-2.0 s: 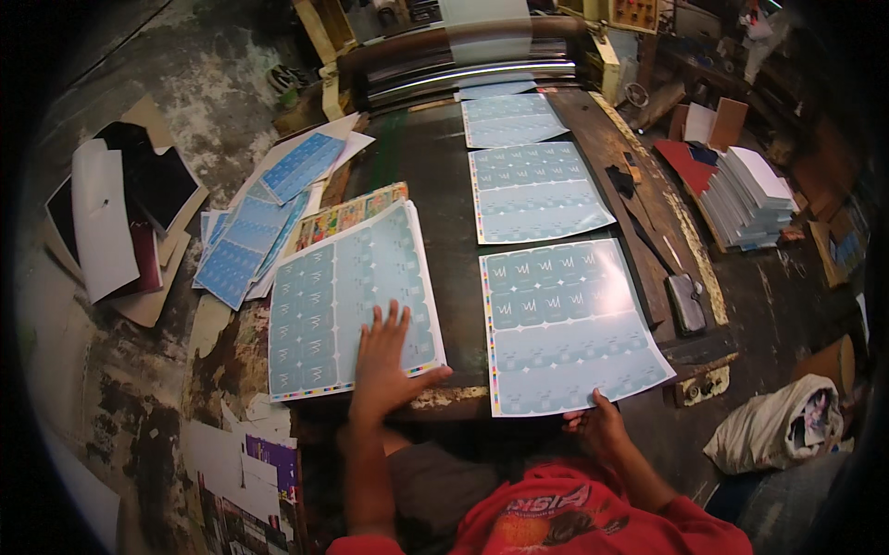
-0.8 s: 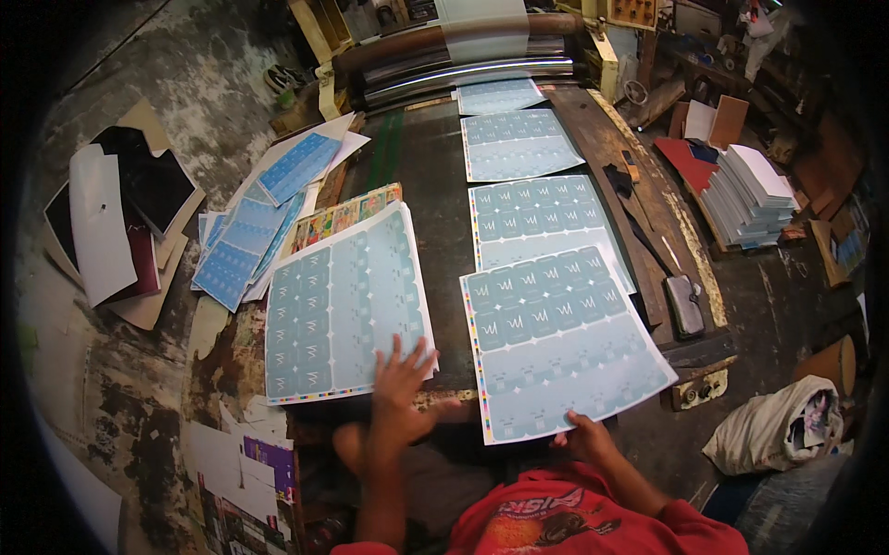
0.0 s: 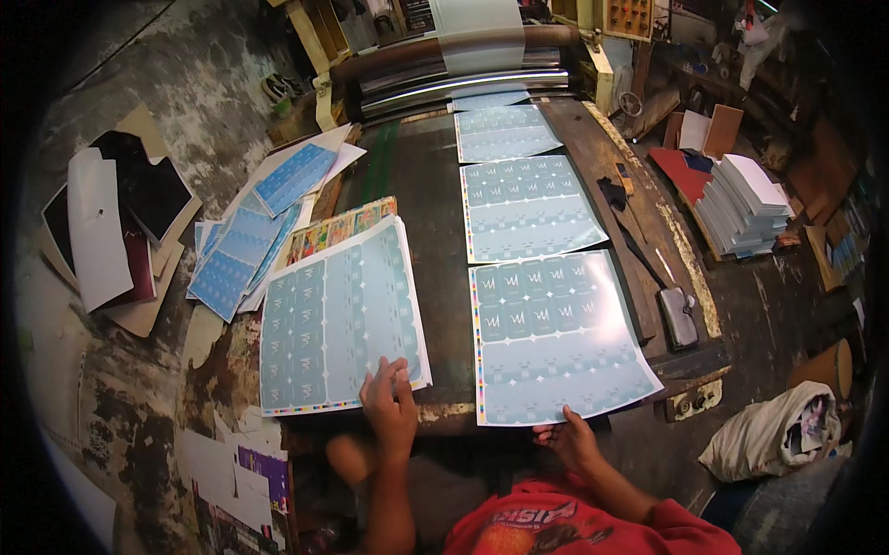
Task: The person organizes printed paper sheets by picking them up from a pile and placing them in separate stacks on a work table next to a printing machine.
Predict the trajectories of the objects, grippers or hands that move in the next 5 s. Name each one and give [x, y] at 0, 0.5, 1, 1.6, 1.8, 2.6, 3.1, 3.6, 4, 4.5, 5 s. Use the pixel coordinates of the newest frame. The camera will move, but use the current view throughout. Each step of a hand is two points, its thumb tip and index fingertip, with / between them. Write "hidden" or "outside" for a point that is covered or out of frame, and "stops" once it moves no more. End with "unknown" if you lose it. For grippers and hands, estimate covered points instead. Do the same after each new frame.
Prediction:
light blue printed sheet: [556, 337] [531, 211] stops
light blue printed sheet: [338, 322] [375, 315] [547, 349] [561, 375] [555, 353] [476, 130] stops
light blue printed sheet: hidden hidden [335, 323] [335, 323] [335, 323] [343, 332] [476, 314] [559, 371] [575, 355] [566, 308] [500, 199]
left hand: [403, 375]/[404, 366] [421, 397]/[427, 391] [463, 423]/[431, 359] [429, 395]/[412, 363] [416, 384]/[411, 364] [390, 376]/[391, 365] [480, 417]/[488, 407] [484, 463]/[494, 459] [480, 435]/[489, 432] [479, 377]/[490, 366] [450, 397]/[419, 347]
right hand: [568, 408]/[545, 416] [567, 385]/[557, 375] [563, 418]/[550, 418] [570, 450]/[549, 454] [574, 423]/[552, 427] [708, 527]/[651, 518] outside outside outside outside [507, 460]/[468, 423]

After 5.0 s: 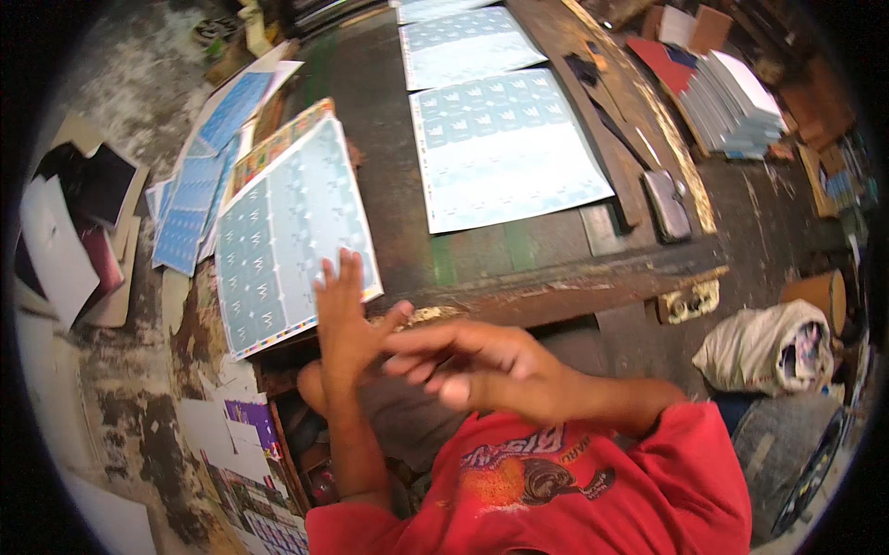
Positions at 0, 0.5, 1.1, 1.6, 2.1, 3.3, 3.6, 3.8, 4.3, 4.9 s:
light blue printed sheet: [292, 239] [253, 247] [509, 231] [498, 169] [371, 36] stops
light blue printed sheet: hidden [340, 248] [340, 248] [258, 251] [481, 241] [383, 11] stops
light blue printed sheet: hidden hidden hidden hidden [267, 247] [242, 245] [223, 240] [258, 232] [254, 250] [232, 247]
left hand: [404, 306]/[358, 254] [288, 296]/[308, 282] [406, 304]/[347, 244] [321, 282]/[332, 273] [418, 328]/[391, 293] [335, 287]/[336, 279] [310, 297]/[325, 284] [326, 287]/[337, 281] [353, 284]/[345, 282] [290, 296]/[310, 289]
right hand: [446, 392]/[397, 344] [489, 293]/[470, 285] [524, 307]/[509, 316] [525, 231]/[502, 245] [545, 314]/[535, 313] [570, 305]/[560, 298] [384, 161]/[376, 163] [303, 120]/[301, 132] [316, 147]/[324, 126] [500, 198]/[493, 203]

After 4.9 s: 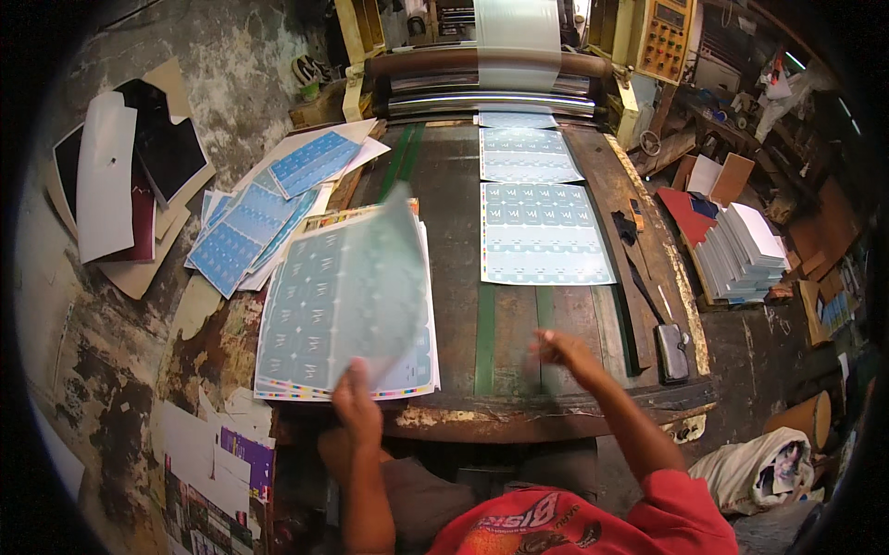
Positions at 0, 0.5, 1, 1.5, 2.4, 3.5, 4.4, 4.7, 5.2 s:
light blue printed sheet: [344, 302] [568, 346] [566, 290] [560, 137] stops
light blue printed sheet: hidden [353, 312] [347, 307] [559, 356] [557, 338] [586, 199] stops
light blue printed sheet: hidden hidden hidden [358, 316] [358, 316] [568, 395] [580, 327] [593, 261] [593, 261]
left hand: [362, 362]/[377, 362] [450, 398]/[419, 346] [358, 355]/[379, 355] [547, 491]/[564, 459] [440, 398]/[423, 359] [434, 398]/[421, 367] [425, 383]/[418, 371] [421, 385]/[416, 373] [418, 386]/[415, 372]
right hand: [552, 332]/[541, 334] [543, 402]/[529, 408] [559, 345]/[537, 352] [562, 424]/[548, 425] [573, 410]/[549, 414] [566, 472]/[550, 472] [573, 431]/[564, 417] [550, 478]/[546, 462] [545, 448]/[548, 429]

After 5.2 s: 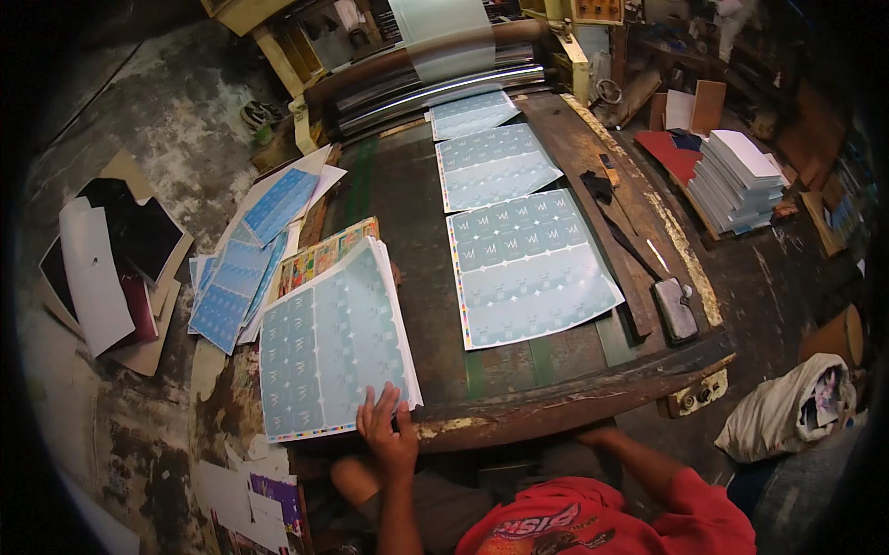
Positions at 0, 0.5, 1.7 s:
light blue printed sheet: [331, 347] [331, 347] [528, 324]
left hand: [403, 406]/[398, 393] [407, 405]/[400, 391] [436, 417]/[400, 374]
right hand: [564, 433]/[564, 413] [517, 456]/[524, 438] [507, 396]/[497, 404]

